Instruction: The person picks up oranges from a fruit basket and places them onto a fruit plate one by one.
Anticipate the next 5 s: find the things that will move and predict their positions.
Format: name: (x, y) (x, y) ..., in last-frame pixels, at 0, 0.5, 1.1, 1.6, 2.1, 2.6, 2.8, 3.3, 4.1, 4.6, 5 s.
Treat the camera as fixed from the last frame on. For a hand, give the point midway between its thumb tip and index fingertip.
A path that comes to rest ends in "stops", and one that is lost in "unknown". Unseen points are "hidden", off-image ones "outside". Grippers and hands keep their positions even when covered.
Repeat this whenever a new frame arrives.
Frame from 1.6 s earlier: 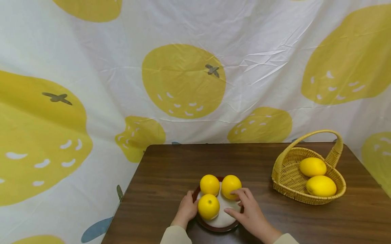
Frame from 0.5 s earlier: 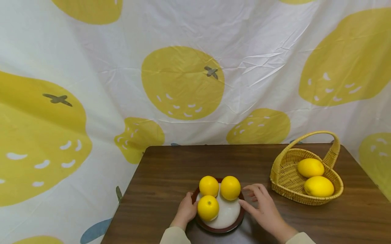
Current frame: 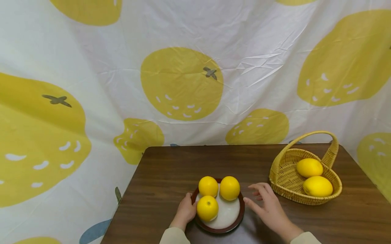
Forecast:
right hand: (239, 188) (248, 186) (256, 184) (264, 180) (269, 179) (277, 176) (280, 176) (286, 177) (292, 177) stops

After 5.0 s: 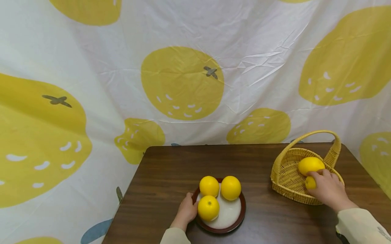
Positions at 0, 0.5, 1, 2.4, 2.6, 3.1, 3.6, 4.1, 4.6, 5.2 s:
yellow orange: (318, 184) (318, 184) (318, 183) (316, 181) (315, 181) (313, 179) (311, 178) (306, 179) (302, 180) (299, 181)
right hand: (296, 177) (296, 177) (297, 176) (299, 174) (299, 173) (296, 171) (295, 169) (291, 170) (287, 170) (283, 171)

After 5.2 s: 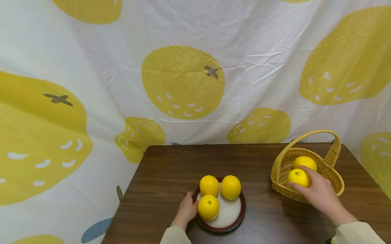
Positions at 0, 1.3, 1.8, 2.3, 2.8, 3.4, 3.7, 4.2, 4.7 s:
yellow orange: (299, 180) (290, 186) (288, 188) (287, 189) (286, 191) (285, 193) (283, 195) (282, 195) (272, 197)
right hand: (283, 170) (275, 176) (273, 178) (272, 179) (271, 180) (270, 182) (269, 184) (267, 184) (259, 185)

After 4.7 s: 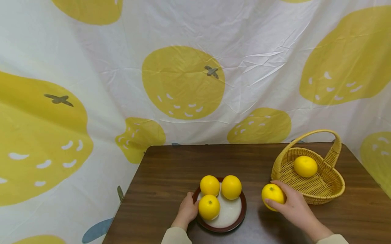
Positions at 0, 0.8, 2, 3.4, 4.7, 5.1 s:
yellow orange: (273, 197) (263, 199) (249, 204) (238, 208) (233, 209) (231, 209)
right hand: (260, 185) (250, 186) (236, 191) (227, 196) (223, 200) (222, 201)

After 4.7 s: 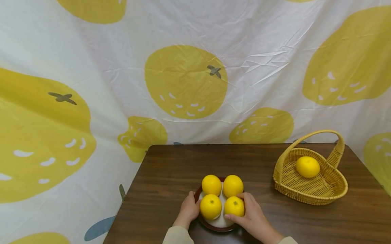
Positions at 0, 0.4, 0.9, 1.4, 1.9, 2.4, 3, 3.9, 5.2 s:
right hand: (225, 200) (223, 200) (223, 199) (224, 198) (225, 197) (230, 194) (235, 191) (241, 187) (262, 178)

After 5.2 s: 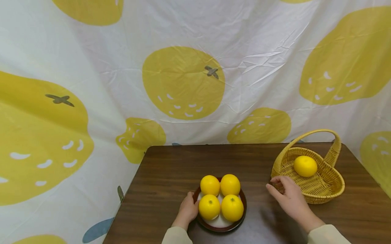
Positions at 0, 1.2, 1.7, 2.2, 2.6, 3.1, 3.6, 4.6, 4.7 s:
right hand: (260, 178) (268, 174) (271, 171) (277, 169) (280, 168) (282, 166) (287, 163) (292, 158) (293, 157)

